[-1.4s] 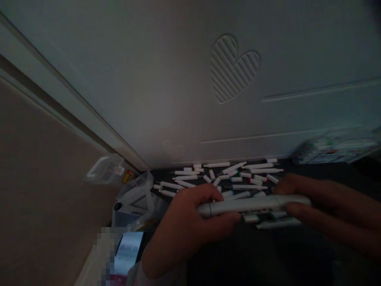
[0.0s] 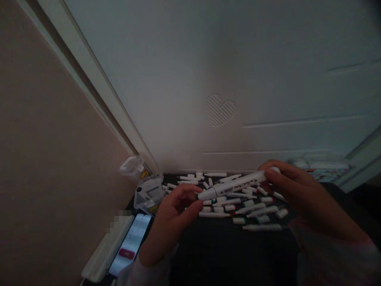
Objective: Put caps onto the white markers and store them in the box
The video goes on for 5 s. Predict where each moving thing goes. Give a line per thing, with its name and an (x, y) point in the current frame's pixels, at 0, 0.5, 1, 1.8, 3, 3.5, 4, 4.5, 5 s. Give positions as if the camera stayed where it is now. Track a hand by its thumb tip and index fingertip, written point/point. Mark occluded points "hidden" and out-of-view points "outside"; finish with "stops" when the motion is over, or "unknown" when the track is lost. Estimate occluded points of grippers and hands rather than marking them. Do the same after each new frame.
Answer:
white marker with green cap: (238, 184) (214, 198) (210, 214) (230, 195) (220, 210) (213, 226) (206, 240) stops
clear plastic box with yellow label: (150, 197) (150, 197) (150, 197) (152, 197) (217, 261) (217, 269) (216, 272) (217, 270) (217, 273)
white marker with black cap: (147, 189) (147, 189) (147, 189) (146, 194) (212, 236) (212, 245) (208, 251) (209, 245) (211, 246)
left hand: (202, 201)/(200, 194) (195, 211)/(193, 205) (182, 221)/(171, 205) (171, 200)/(133, 202) outside/(204, 222) outside/(200, 229) outside/(193, 226) outside/(198, 222) outside/(199, 225)
right hand: (261, 169)/(264, 185) (232, 190)/(232, 192) (208, 223)/(201, 214) (225, 188)/(227, 162) (228, 199)/(231, 189) (221, 219)/(212, 202) (213, 236)/(208, 230) (214, 229)/(211, 225) (224, 235)/(222, 229)

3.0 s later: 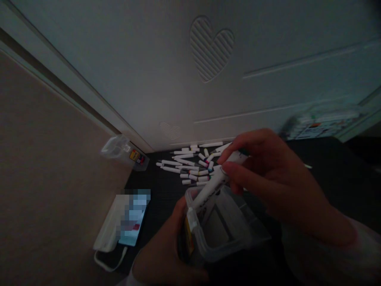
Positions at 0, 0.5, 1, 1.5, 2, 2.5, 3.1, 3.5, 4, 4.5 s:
white marker with green cap: (215, 181) (208, 199) (201, 212) (201, 210) (202, 210) (203, 212) (205, 211) (205, 211) (139, 182) (144, 173)
clear plastic box with yellow label: (215, 226) (216, 235) (214, 237) (215, 236) (216, 237) (217, 238) (216, 239) (217, 239) (145, 205) (149, 176)
white marker with black cap: (208, 207) (208, 215) (205, 221) (205, 217) (208, 217) (209, 218) (210, 220) (210, 220) (148, 179) (143, 174)
left hand: (207, 280)/(199, 193) outside/(196, 201) outside/(188, 198) outside/(193, 193) outside/(196, 196) outside/(199, 198) outside/(201, 199) outside/(201, 199) (152, 215)/(131, 176) (161, 176)/(128, 169)
right hand: (224, 167)/(228, 154) (217, 190)/(205, 173) (209, 206)/(203, 201) (210, 200)/(206, 196) (221, 203)/(219, 198) (223, 205)/(219, 201) (214, 207)/(211, 202) (215, 208)/(212, 203) (228, 175)/(221, 170) (229, 169)/(223, 167)

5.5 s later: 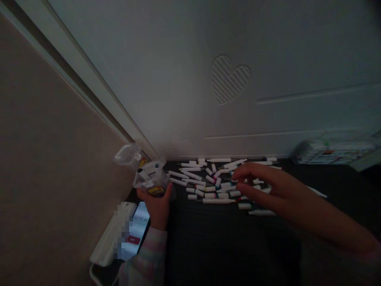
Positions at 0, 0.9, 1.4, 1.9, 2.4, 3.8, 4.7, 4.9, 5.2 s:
white marker with green cap: (158, 172) (211, 218) (213, 235) (213, 230) (214, 231) (144, 177) (156, 176) (142, 181) (142, 181)
clear plastic box with yellow label: (154, 180) (210, 242) (221, 257) (221, 260) (222, 264) (150, 181) (151, 183) stops
white marker with black cap: (146, 176) (220, 249) (218, 244) (218, 242) (219, 242) (145, 173) (143, 180) stops
left hand: (171, 184)/(139, 181) outside/(201, 208) outside/(206, 217) unknown
right hand: (236, 185)/(231, 183) (236, 254)/(226, 248) (230, 238)/(221, 238) (226, 231)/(219, 223) (225, 232)/(224, 225) (233, 194)/(228, 192) (235, 194)/(230, 190) stops

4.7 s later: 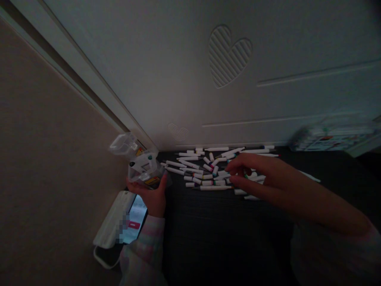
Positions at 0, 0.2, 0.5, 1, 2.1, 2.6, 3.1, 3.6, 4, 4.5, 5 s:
white marker with green cap: (152, 165) (139, 171) stops
left hand: (163, 176)/(128, 177) (138, 176)/(119, 171) (146, 158)/(149, 157) (146, 164)/(152, 159) (131, 175)/(133, 169) (134, 175)/(136, 166) (202, 151)/(204, 144) (207, 158)/(207, 156) (213, 170)/(213, 174) (215, 168)/(214, 172) (208, 162)/(208, 163)
right hand: (231, 178)/(226, 176) (232, 179)/(227, 175) (232, 179)/(227, 176) (236, 179)/(227, 175) (232, 180)/(225, 176) (233, 179)/(226, 175) (241, 166)/(237, 166) (243, 155)/(241, 154) (245, 154)/(243, 153) (248, 153)/(244, 152) (250, 148)/(246, 151)

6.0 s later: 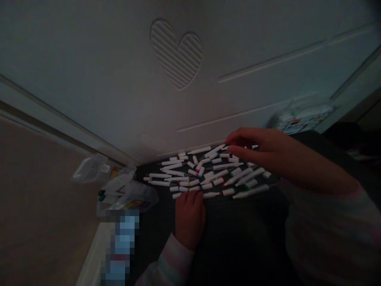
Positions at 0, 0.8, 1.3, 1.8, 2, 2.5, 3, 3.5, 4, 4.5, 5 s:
uncapped white marker with dark chisel tip: (199, 150) (199, 150) (199, 150) (199, 151) (198, 151) (203, 169) (204, 173) (202, 184) (197, 196) (197, 195) (211, 170)
left hand: (200, 201)/(203, 193) (203, 202)/(207, 194) (205, 203)/(207, 195) (206, 203)/(208, 196) (205, 202)/(208, 195) (204, 201)/(206, 194) (203, 200)/(206, 195) (202, 201)/(205, 195) (196, 205)/(200, 199) (205, 206)/(207, 201) (199, 204)/(205, 203)
right hand: (228, 150)/(225, 150) (216, 151)/(217, 155) (202, 157)/(202, 151) unknown

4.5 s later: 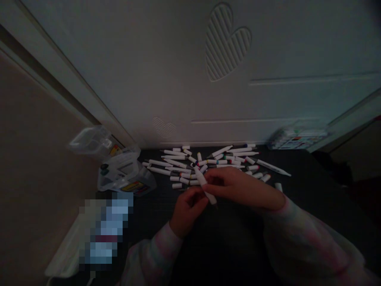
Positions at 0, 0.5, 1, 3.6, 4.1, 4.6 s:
uncapped white marker with dark chisel tip: (205, 185) (225, 162) (256, 139) (268, 136) (267, 136) (270, 136)
left hand: (208, 197)/(209, 193) (201, 195)/(205, 195) (202, 194)/(204, 188) unknown
right hand: (202, 189)/(209, 192) (220, 166)/(229, 169) (253, 142)/(255, 146) (262, 140)/(264, 149) (261, 141)/(261, 149) (268, 138)/(269, 147)

